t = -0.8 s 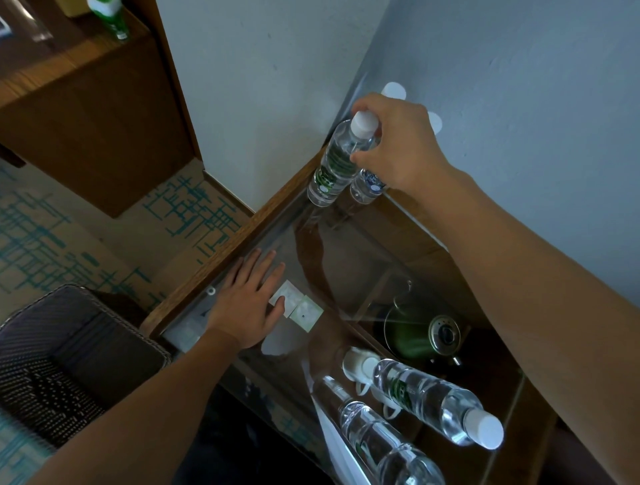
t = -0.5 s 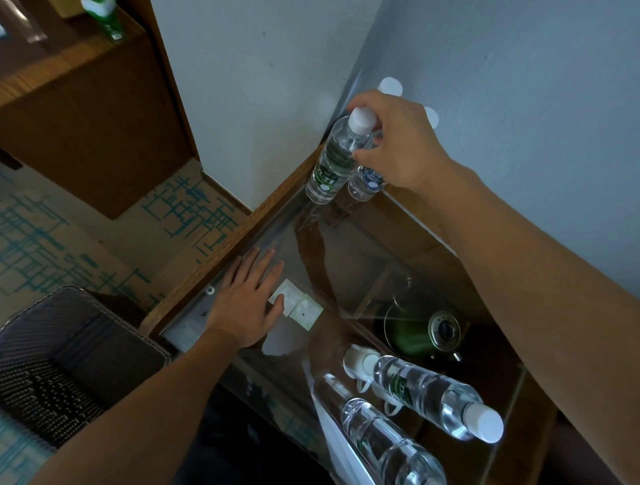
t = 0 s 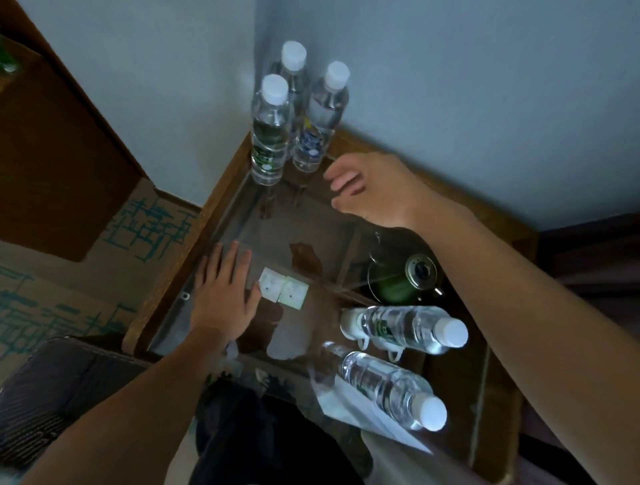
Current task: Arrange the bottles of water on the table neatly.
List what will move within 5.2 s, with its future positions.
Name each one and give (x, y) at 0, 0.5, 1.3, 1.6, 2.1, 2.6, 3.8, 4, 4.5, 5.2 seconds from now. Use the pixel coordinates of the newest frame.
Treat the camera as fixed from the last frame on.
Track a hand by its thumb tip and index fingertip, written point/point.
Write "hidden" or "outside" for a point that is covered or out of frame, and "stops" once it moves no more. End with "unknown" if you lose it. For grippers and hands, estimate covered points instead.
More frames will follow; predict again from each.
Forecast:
green-label water bottle: (408, 328) (408, 328) (406, 280) (362, 217) (321, 166) (308, 148) stops
water bottle with green and red label: (386, 386) (386, 386) (386, 386) (386, 386) (386, 386) (386, 386) (386, 386) (386, 386) (385, 382) (348, 265)
left hand: (256, 283)/(242, 253) (292, 322)/(293, 287) (284, 297)/(280, 259) (283, 298)/(280, 259) (282, 301)/(281, 260) (281, 300)/(280, 262) (283, 300)/(281, 262) (283, 301)/(280, 262) (281, 300)/(278, 261) (279, 297)/(278, 259)
right hand: (332, 205)/(324, 181) (457, 346)/(437, 303) (400, 300)/(413, 263) (357, 236)/(365, 196) (312, 183)/(321, 142) (299, 164)/(316, 122) (395, 279)/(389, 259) (412, 377)/(401, 329) (360, 408)/(374, 362) (330, 287)/(348, 252)

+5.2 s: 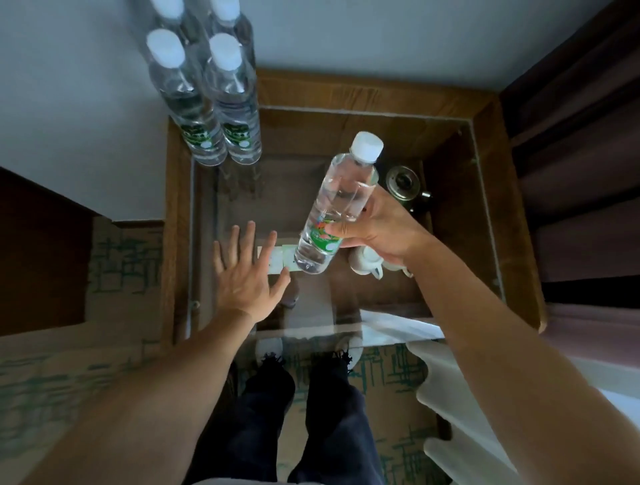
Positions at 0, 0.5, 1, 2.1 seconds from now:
water bottle with green and red label: (336, 206) (238, 139) (194, 144) (194, 144)
left hand: (285, 266)/(268, 233) (287, 265)/(271, 233) (287, 267)/(272, 239) (287, 269)/(272, 247)
right hand: (328, 235)/(331, 195) (226, 172)/(241, 119) (192, 169)/(206, 121) (204, 183)/(208, 156)

